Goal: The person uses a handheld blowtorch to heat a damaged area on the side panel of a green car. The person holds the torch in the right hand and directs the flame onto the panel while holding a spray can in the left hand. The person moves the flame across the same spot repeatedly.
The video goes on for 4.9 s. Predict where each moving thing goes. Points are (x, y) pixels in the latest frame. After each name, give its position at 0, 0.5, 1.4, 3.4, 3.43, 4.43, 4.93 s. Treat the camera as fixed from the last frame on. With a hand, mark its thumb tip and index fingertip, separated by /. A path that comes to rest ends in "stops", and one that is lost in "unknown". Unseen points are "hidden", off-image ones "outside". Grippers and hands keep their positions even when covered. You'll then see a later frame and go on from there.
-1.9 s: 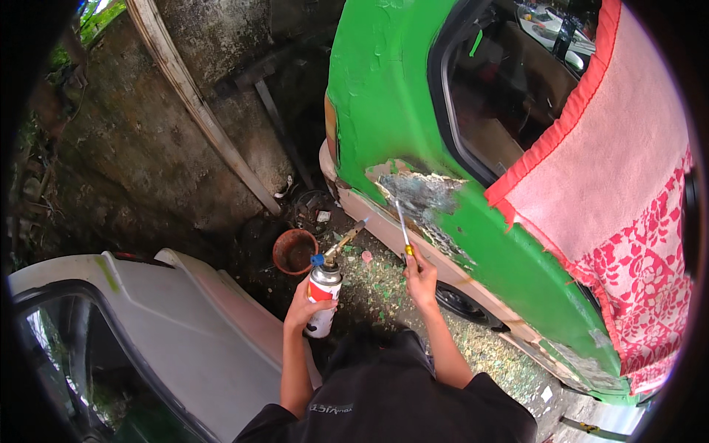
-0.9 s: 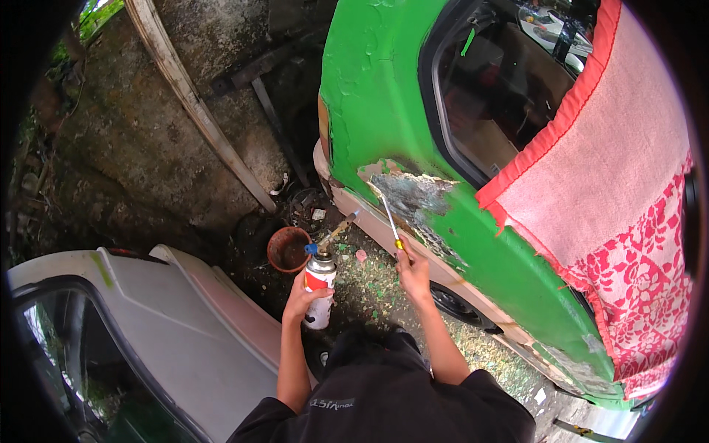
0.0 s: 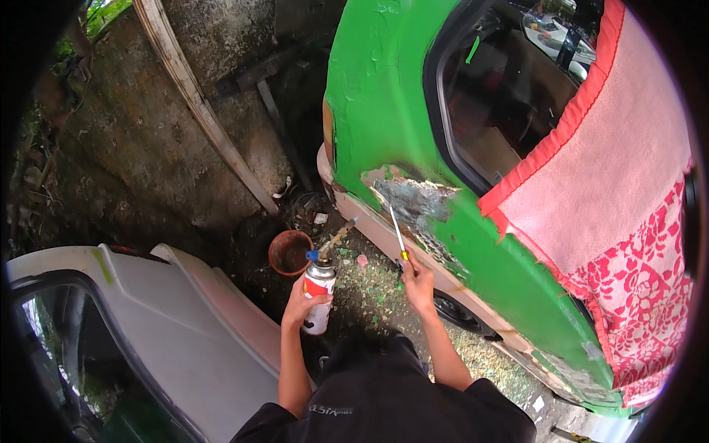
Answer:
blowtorch on a red and white gas canister: (320, 284) (308, 298) (313, 296) (316, 299) (318, 298) (327, 282) (329, 275)
left hand: (331, 295)/(324, 274) (321, 312)/(313, 293) (327, 310)/(318, 289) (327, 316)/(323, 292) (328, 315)/(325, 291) (336, 296)/(330, 277) (341, 291)/(336, 271)

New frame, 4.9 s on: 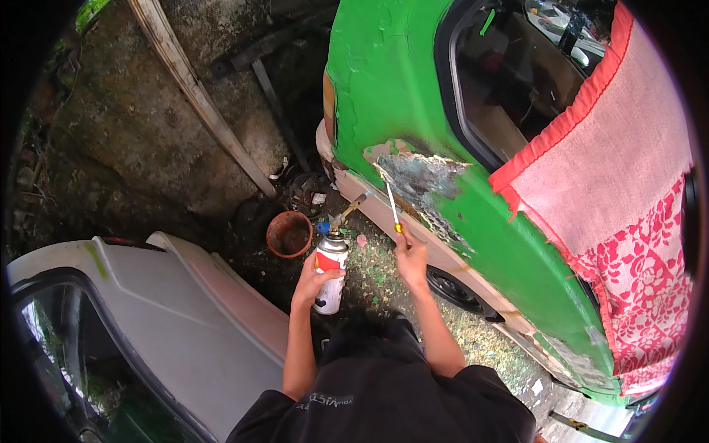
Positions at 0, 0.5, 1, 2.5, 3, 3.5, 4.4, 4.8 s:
blowtorch on a red and white gas canister: (331, 259) (330, 263) (330, 263) (321, 267) (294, 274) (307, 273) (328, 259) (332, 258)
left hand: (344, 275)/(338, 255) (341, 278)/(336, 260) (342, 278)/(336, 258) (333, 279)/(325, 259) (309, 283)/(298, 269) (323, 285)/(312, 267) (341, 274)/(333, 255) (344, 269)/(336, 252)

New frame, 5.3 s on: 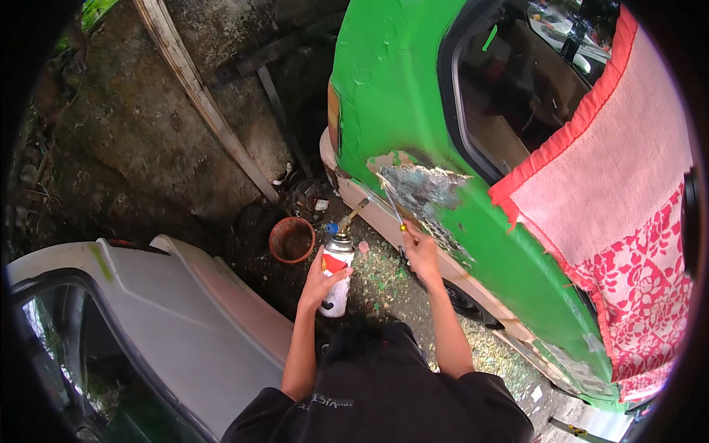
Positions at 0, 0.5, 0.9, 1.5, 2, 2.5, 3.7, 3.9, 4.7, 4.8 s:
blowtorch on a red and white gas canister: (338, 260) (340, 266) (346, 269) (340, 267) (339, 266) (341, 264) (341, 265) (330, 273) (318, 278) (319, 283)
left hand: (351, 273)/(339, 251) (351, 273)/(340, 256) (359, 276)/(349, 258) (354, 278)/(344, 260) (352, 274)/(342, 255) (353, 273)/(345, 255) (354, 273)/(344, 254) (343, 280)/(332, 258) (331, 283)/(319, 265) (332, 290)/(321, 271)

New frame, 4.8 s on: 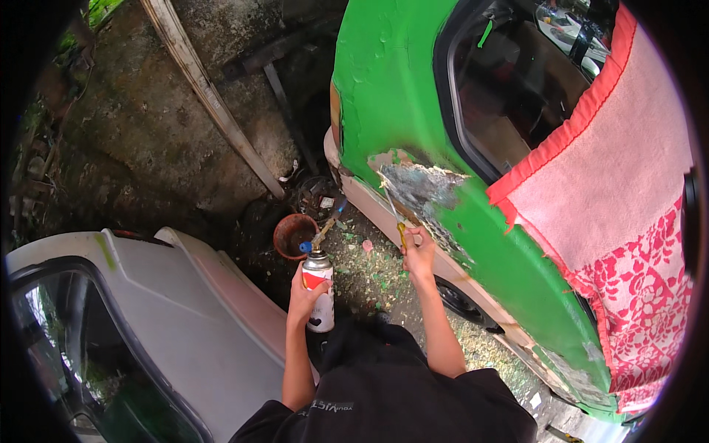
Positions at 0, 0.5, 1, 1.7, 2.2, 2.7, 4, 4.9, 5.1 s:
blowtorch on a red and white gas canister: (318, 276) (320, 274) (329, 268) (331, 264) (331, 263) (336, 259) (334, 263) (308, 269) (315, 269)
left hand: (331, 283)/(321, 264) (335, 281)/(324, 264) (342, 276)/(331, 257) (344, 275)/(336, 254) (342, 272)/(334, 251) (347, 266)/(339, 244) (347, 273)/(338, 253) (321, 274)/(309, 254) (328, 277)/(316, 253)
right hand: (408, 227)/(410, 230) (412, 229)/(414, 233) (401, 228)/(403, 232) (407, 235)/(405, 233) (400, 238)/(394, 238) (400, 238)/(392, 239) (412, 234)/(406, 238) (405, 235)/(397, 238) (406, 238)/(397, 242)

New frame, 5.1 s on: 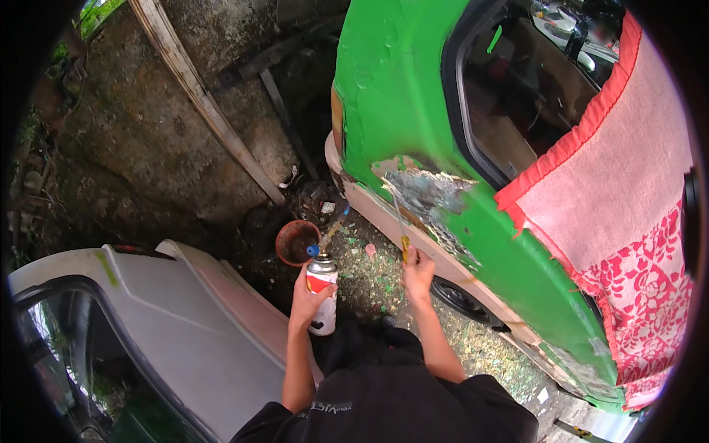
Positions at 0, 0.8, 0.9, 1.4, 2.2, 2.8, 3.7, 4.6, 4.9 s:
blowtorch on a red and white gas canister: (321, 279) (324, 278) (325, 277) (333, 272) (326, 265) (337, 265) stops
left hand: (335, 287)/(321, 262) (338, 287)/(327, 268) (339, 285)/(327, 264) (348, 283)/(332, 255) (340, 278)/(330, 253) (348, 274)/(338, 252) stops
right hand: (412, 245)/(402, 249) (397, 235)/(394, 238) (405, 243)/(400, 245) (407, 246)/(399, 242) (401, 243)/(395, 241) (406, 250)/(400, 254) (399, 240)/(393, 243) (400, 246)/(394, 249) (402, 245)/(397, 247)

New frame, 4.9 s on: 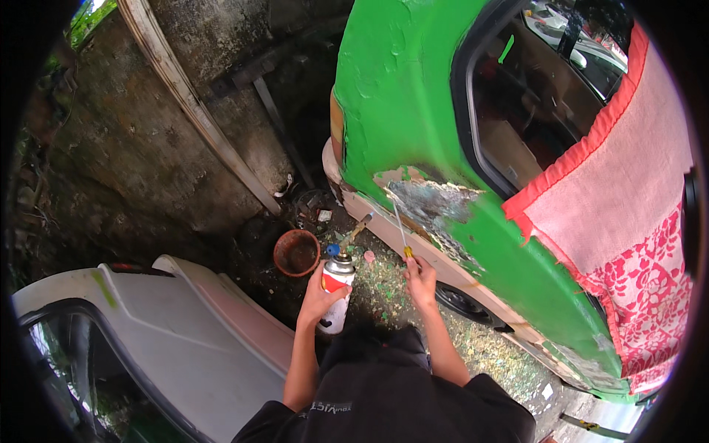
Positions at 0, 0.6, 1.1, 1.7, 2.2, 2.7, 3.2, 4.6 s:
blowtorch on a red and white gas canister: (338, 277) (333, 278) (308, 284) (323, 277) (325, 276) (333, 282) (342, 279) (350, 282)
long metal scraper with yellow handle: (404, 241) (406, 241) (393, 233) (400, 238) (394, 230) (420, 249) (408, 236) (412, 237)
left hand: (351, 290)/(341, 269) (346, 286)/(335, 265) (324, 291)/(313, 275) (338, 284)/(327, 267) (338, 287)/(328, 270) (345, 292)/(336, 269) (354, 289)/(345, 267) (364, 291)/(352, 270)
right hand: (406, 253)/(400, 256) (409, 254)/(401, 256) (400, 248)/(393, 248) (405, 252)/(398, 251) (402, 247)/(395, 245) (426, 265)/(417, 263) (415, 253)/(409, 249) (419, 251)/(410, 257)

